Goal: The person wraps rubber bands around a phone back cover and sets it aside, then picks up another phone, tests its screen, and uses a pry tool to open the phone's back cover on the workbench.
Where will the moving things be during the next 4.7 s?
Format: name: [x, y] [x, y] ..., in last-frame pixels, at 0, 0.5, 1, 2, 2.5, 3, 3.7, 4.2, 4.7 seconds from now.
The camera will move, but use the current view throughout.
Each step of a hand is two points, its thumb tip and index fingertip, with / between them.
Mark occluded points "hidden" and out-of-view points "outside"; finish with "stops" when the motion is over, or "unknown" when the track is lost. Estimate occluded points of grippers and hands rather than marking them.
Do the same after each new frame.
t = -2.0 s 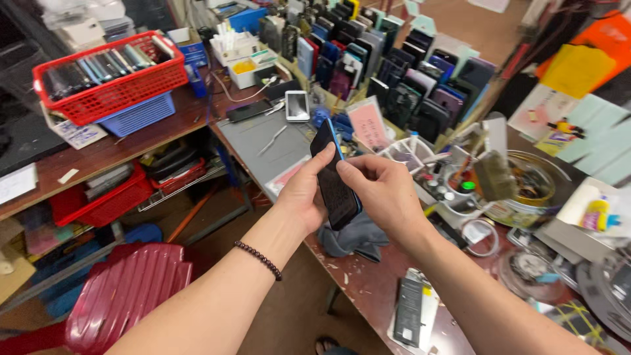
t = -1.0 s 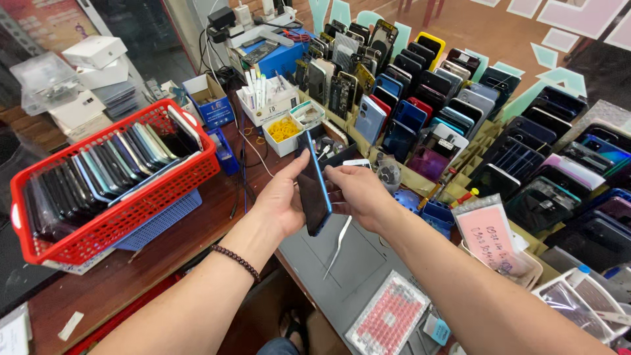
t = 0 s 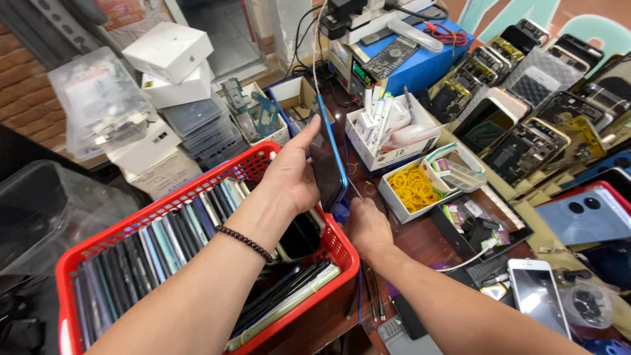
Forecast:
blue smartphone with black screen: [327, 156] [348, 164] [350, 171] [354, 173] [413, 175] [493, 217] [498, 214] [515, 229] [561, 245]
left hand: [316, 113]/[332, 129] [347, 126]/[361, 147] [354, 133]/[359, 158] [359, 138]/[364, 160] [426, 134]/[432, 160] [515, 172]/[531, 202] [527, 173]/[533, 199] [551, 201]/[531, 186] [609, 215]/[579, 201]
right hand: [338, 218]/[352, 207] [350, 194]/[351, 202] [361, 203]/[356, 203] [369, 230]/[368, 234] [484, 160]/[467, 151] [555, 185]/[562, 145] [532, 192]/[540, 175] [575, 204]/[543, 204] [606, 268]/[589, 249]

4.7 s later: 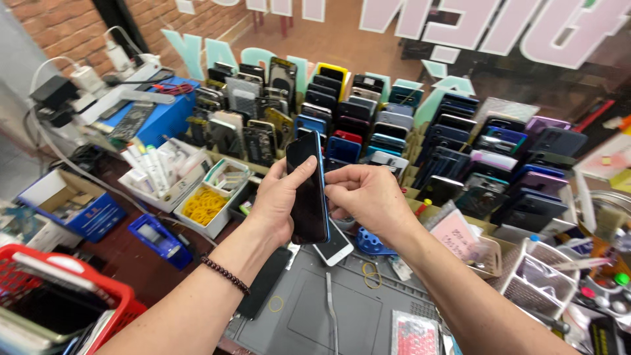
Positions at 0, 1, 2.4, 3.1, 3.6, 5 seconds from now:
blue smartphone with black screen: [308, 189] [455, 254] outside outside outside outside
left hand: [310, 158]/[307, 157] [486, 233]/[485, 225] outside outside outside outside
right hand: [328, 188]/[321, 183] [499, 239]/[510, 216] outside outside outside outside

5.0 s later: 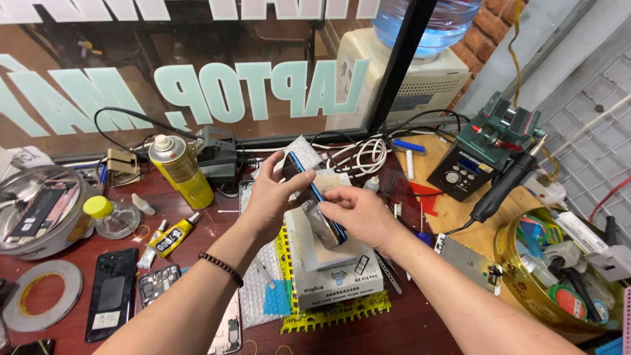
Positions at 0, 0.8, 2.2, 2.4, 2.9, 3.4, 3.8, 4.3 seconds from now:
blue smartphone with black screen: [314, 199] [305, 203] [312, 215] [315, 214] [315, 221] [316, 221] [318, 211] [322, 185]
blue phone back cover with dark inside: hidden [315, 203] [308, 177] [301, 170] [234, 175] [243, 205] [253, 207] [253, 207]
left hand: [307, 179]/[285, 155] [306, 228]/[280, 194] [282, 189]/[286, 188] [277, 182]/[282, 178] [227, 182]/[231, 188] [238, 223]/[237, 233] [277, 187]/[284, 197] [306, 207]/[309, 207]
right hand: [323, 208]/[317, 201] [336, 222]/[304, 182] [351, 205]/[353, 205] [356, 206]/[355, 205] [358, 210]/[354, 209] [360, 207]/[354, 206] [362, 200]/[356, 198] [341, 191]/[333, 184]

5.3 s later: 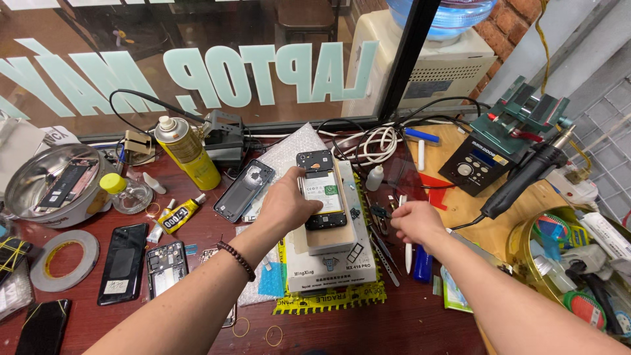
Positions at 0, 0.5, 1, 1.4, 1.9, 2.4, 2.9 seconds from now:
left hand: [320, 207]/[302, 172] [314, 208]/[291, 186] [314, 210]/[290, 191] [318, 209]/[299, 210] [322, 208]/[304, 210] stops
right hand: [390, 221]/[389, 218] [398, 225]/[399, 222] [383, 207]/[388, 201] [388, 210]/[391, 206] [374, 203]/[383, 199] [347, 190]/[346, 185] [347, 173]/[349, 179]

